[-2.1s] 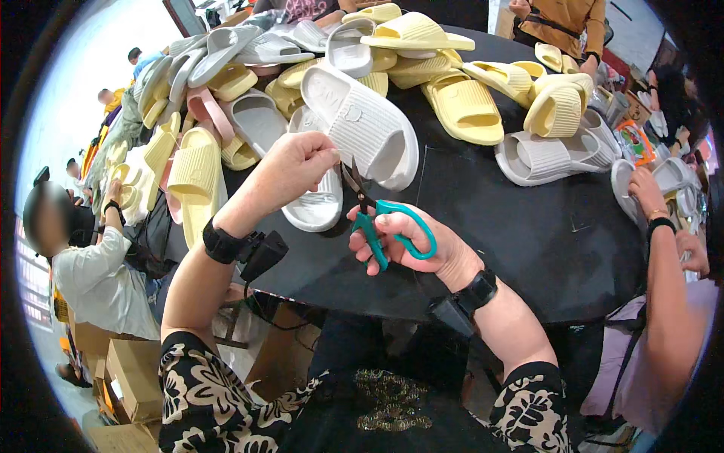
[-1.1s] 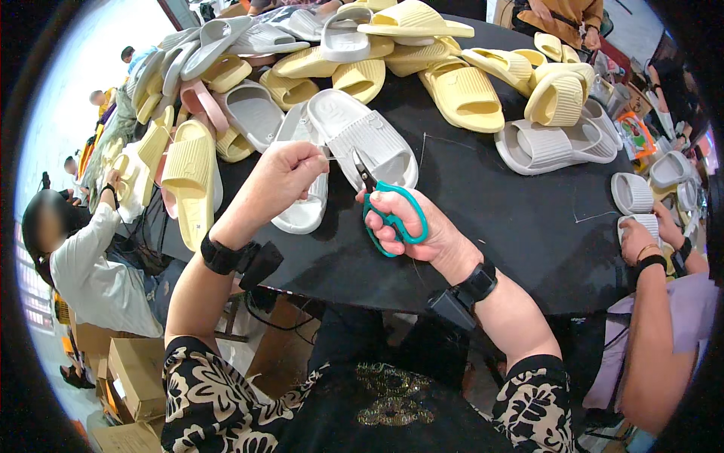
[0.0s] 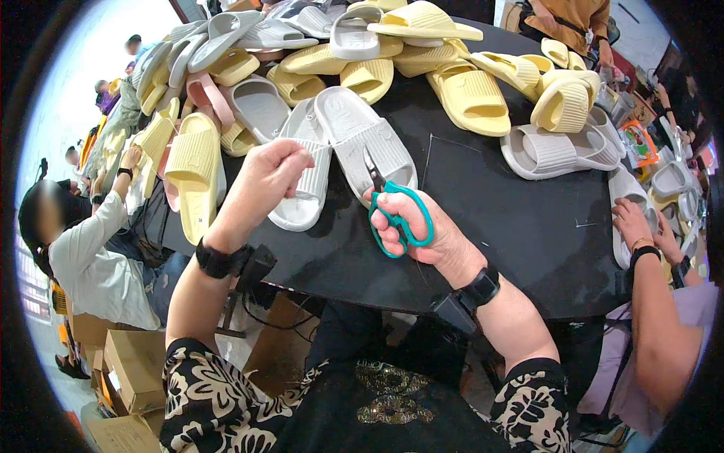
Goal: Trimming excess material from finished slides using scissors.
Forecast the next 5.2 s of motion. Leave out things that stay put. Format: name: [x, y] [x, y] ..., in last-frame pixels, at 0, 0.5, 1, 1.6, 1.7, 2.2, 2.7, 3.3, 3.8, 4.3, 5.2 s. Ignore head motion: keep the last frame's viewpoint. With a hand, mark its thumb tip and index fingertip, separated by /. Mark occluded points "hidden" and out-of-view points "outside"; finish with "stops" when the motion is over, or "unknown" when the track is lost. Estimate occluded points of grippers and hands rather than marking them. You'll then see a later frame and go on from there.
teal-handled scissors: [386, 195] [419, 169] [424, 163] [417, 167] [418, 166] [421, 163] [373, 199] [403, 174] [415, 166] [429, 156] [446, 149]
light gray ribbed slide: [366, 144] [366, 144] [366, 144] [366, 144] [366, 144] [366, 144] [366, 144] [366, 144] [366, 144] [362, 118] [351, 125]
light gray ribbed slide: [305, 176] [305, 176] [305, 176] [297, 156] [298, 159] [296, 161] [305, 165] [308, 171] [322, 182] stops
thin plastic string tie: [321, 147] [242, 267] [269, 262] stops
left hand: [305, 155]/[308, 168] [223, 286]/[230, 291] [242, 260]/[247, 245] [279, 210]/[285, 203] [280, 212]/[284, 204] [274, 211]/[279, 205] [314, 216]/[319, 205] [314, 230]/[321, 240] [324, 158]/[322, 129] [340, 144]/[345, 137] [331, 164]/[337, 147]
right hand: [381, 196]/[369, 199] [407, 169]/[402, 163] [412, 175]/[432, 150] [415, 176]/[425, 156] [411, 176]/[427, 155] [413, 171]/[428, 149] [385, 215]/[382, 180] [406, 187]/[410, 154] [410, 175]/[422, 151] [413, 164]/[426, 143] [426, 158]/[448, 136]

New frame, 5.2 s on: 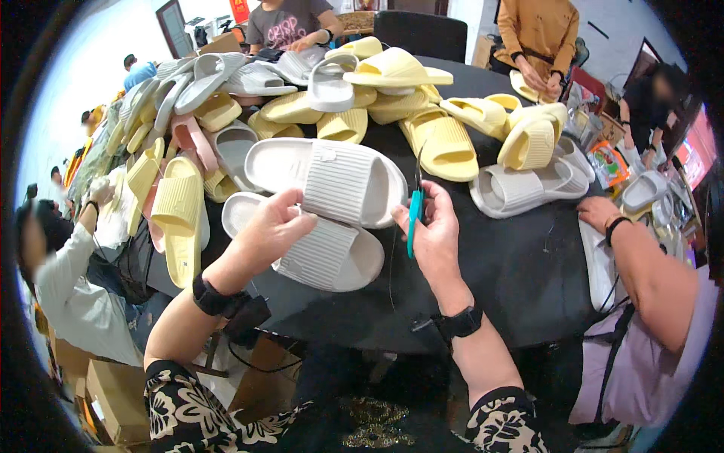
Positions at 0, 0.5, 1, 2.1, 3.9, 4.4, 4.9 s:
teal-handled scissors: [416, 198] [460, 207] [462, 188] [420, 204] [419, 245] [411, 216] [412, 217]
light gray ribbed slide: [328, 180] [370, 134] [356, 179] [343, 199] hidden hidden hidden
light gray ribbed slide: [315, 249] [277, 188] [275, 212] [281, 193] hidden hidden hidden
left hand: [310, 216]/[315, 199] [274, 224]/[288, 201] [243, 218]/[255, 198] [257, 191]/[259, 183] outside/[612, 32] [281, 41]/[315, 48] [155, 105]/[195, 103]
right hand: [397, 208]/[418, 185] [451, 191]/[461, 173] [443, 192]/[453, 174] [403, 209]/[411, 188] [417, 213]/[410, 211] [413, 197]/[403, 198] [414, 199]/[402, 201]

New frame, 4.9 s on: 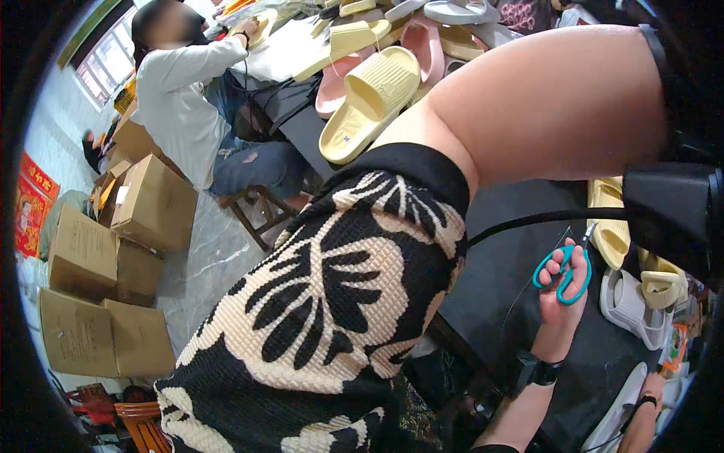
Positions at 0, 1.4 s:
left hand: [565, 14]/[567, 41] [514, 140]/[509, 138]

